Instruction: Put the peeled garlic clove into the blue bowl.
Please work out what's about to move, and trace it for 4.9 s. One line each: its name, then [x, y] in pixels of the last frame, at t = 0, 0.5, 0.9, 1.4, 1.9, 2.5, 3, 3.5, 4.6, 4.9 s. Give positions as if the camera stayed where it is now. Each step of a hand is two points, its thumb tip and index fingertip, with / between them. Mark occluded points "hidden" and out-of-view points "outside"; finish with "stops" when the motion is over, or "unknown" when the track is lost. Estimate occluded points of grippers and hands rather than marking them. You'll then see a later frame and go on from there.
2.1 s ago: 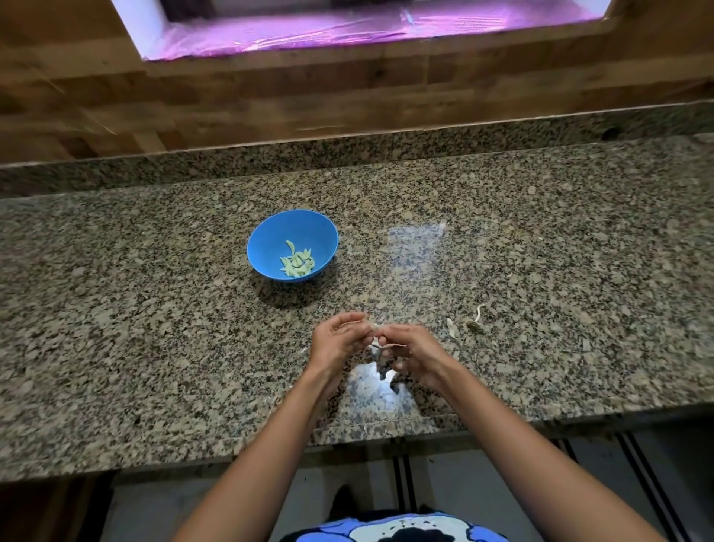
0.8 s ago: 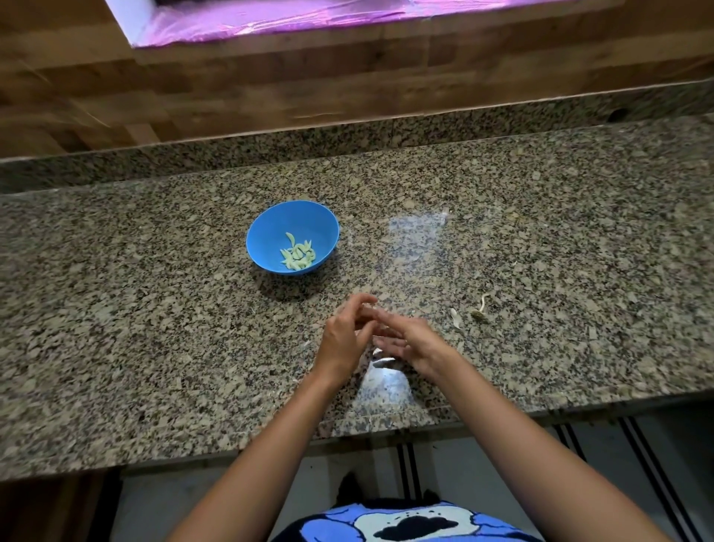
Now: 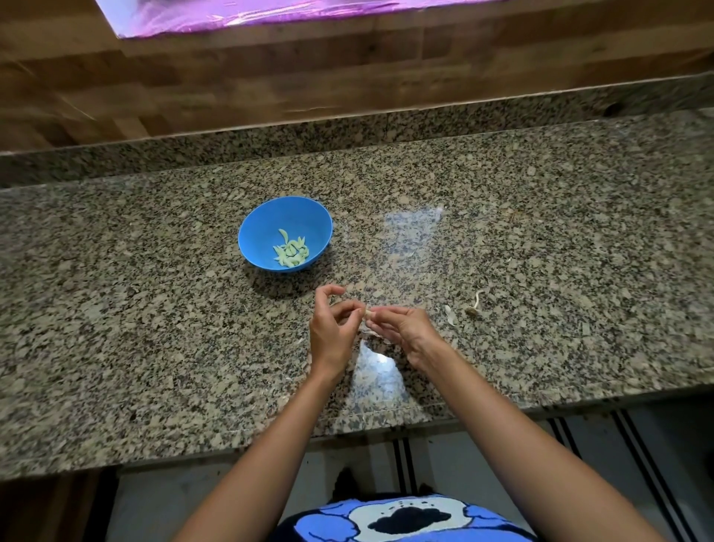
first garlic clove: [366, 313] [339, 306] [338, 308] [327, 317] hidden hidden hidden hidden hidden hidden
first bunch of garlic skin: [370, 314] [382, 319] [412, 322] [431, 334] [349, 375] outside outside outside hidden hidden
left hand: [362, 309]/[342, 290] [336, 304]/[317, 292] [330, 319]/[339, 296] [401, 352]/[405, 330] [287, 388]/[292, 383] outside outside outside outside [306, 383]/[306, 369]
right hand: [370, 317]/[369, 313] [383, 315]/[380, 314] [416, 323]/[414, 316] [433, 333]/[433, 326] [350, 374]/[345, 370] outside outside outside outside [371, 399]/[360, 384]

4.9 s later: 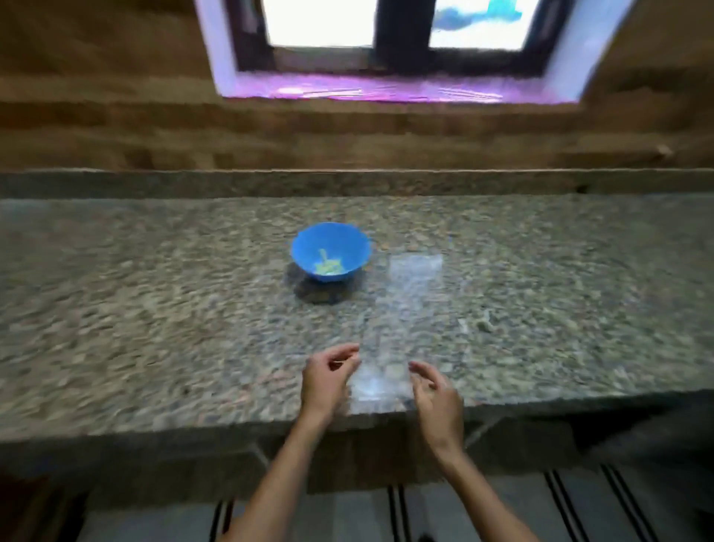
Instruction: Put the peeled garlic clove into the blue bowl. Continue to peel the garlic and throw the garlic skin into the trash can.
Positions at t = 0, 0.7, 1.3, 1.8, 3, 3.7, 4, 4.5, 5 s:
second garlic clove: [463, 326] [463, 326] [463, 326] hidden [417, 318] [413, 309] [414, 317] [410, 320] [411, 328]
left hand: [358, 360]/[358, 349] [372, 318]/[368, 320] [419, 267]/[419, 265] [454, 314]/[453, 321] [413, 315]/[416, 308] [412, 307]/[415, 316] [405, 308]/[409, 311] [406, 317]/[412, 325] [410, 323]/[412, 333]
right hand: [413, 376]/[404, 362] [449, 335]/[453, 316] [471, 337]/[477, 319] [475, 340]/[484, 317] [420, 315]/[412, 323] [422, 298]/[414, 305] [415, 313]/[416, 323] [417, 324]/[413, 325] [415, 327]/[411, 323]

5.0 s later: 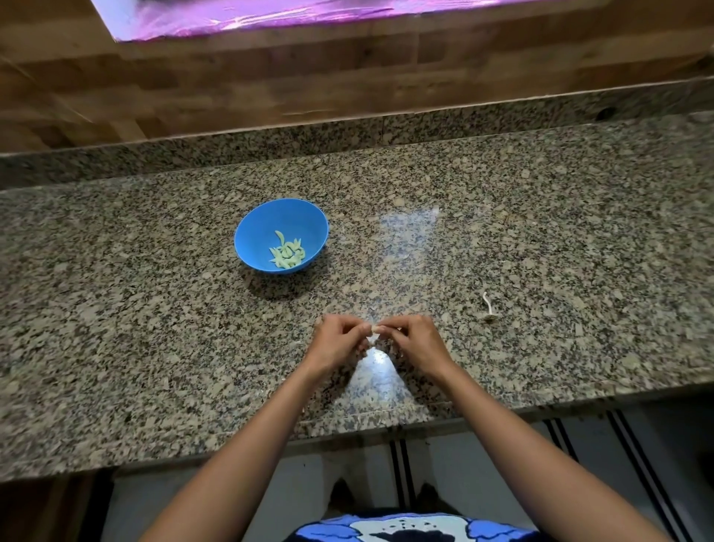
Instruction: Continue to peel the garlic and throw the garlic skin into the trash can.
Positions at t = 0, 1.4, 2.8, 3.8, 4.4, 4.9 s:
second garlic clove: [374, 329] hidden [431, 334] [431, 334] [431, 334] hidden
second bunch of garlic skin: [373, 339] hidden [416, 348] [540, 364] [221, 452] outside
dry garlic stem with root base: [490, 308] [490, 308] [490, 308] hidden [134, 488] outside
left hand: [370, 325]/[373, 338] [374, 352]/[384, 326] [392, 363]/[399, 338] [492, 321]/[502, 302] [162, 492]/[149, 486] outside
right hand: [377, 328]/[374, 321] [421, 320]/[420, 300] [420, 348]/[421, 342] [543, 362]/[549, 359] [218, 443]/[216, 434] outside

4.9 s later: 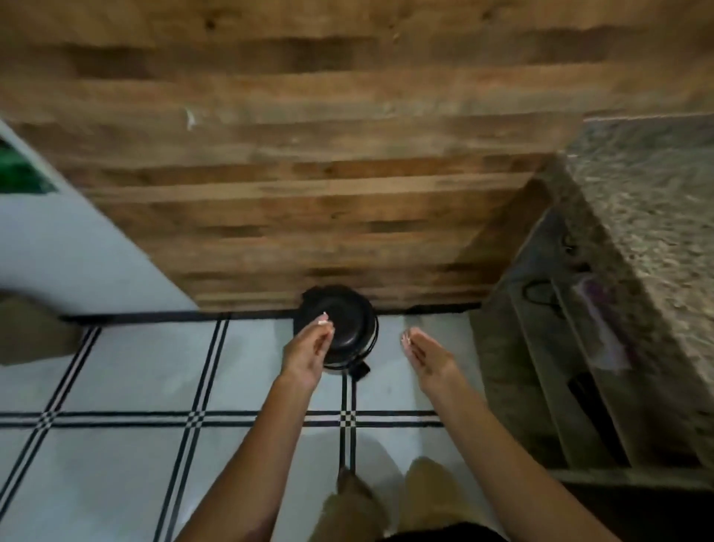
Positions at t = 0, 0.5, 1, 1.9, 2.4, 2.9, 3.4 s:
second bunch of garlic skin: [405, 336] [369, 311] hidden hidden hidden hidden hidden
dry garlic stem with root base: [324, 320] [304, 303] hidden hidden hidden hidden hidden
left hand: [332, 329]/[332, 320] [309, 310]/[306, 304] [326, 330]/[327, 330] [380, 313]/[387, 311] outside outside outside
right hand: [406, 336]/[405, 336] [369, 308]/[367, 306] [341, 320]/[343, 313] [409, 331]/[412, 331] outside unknown

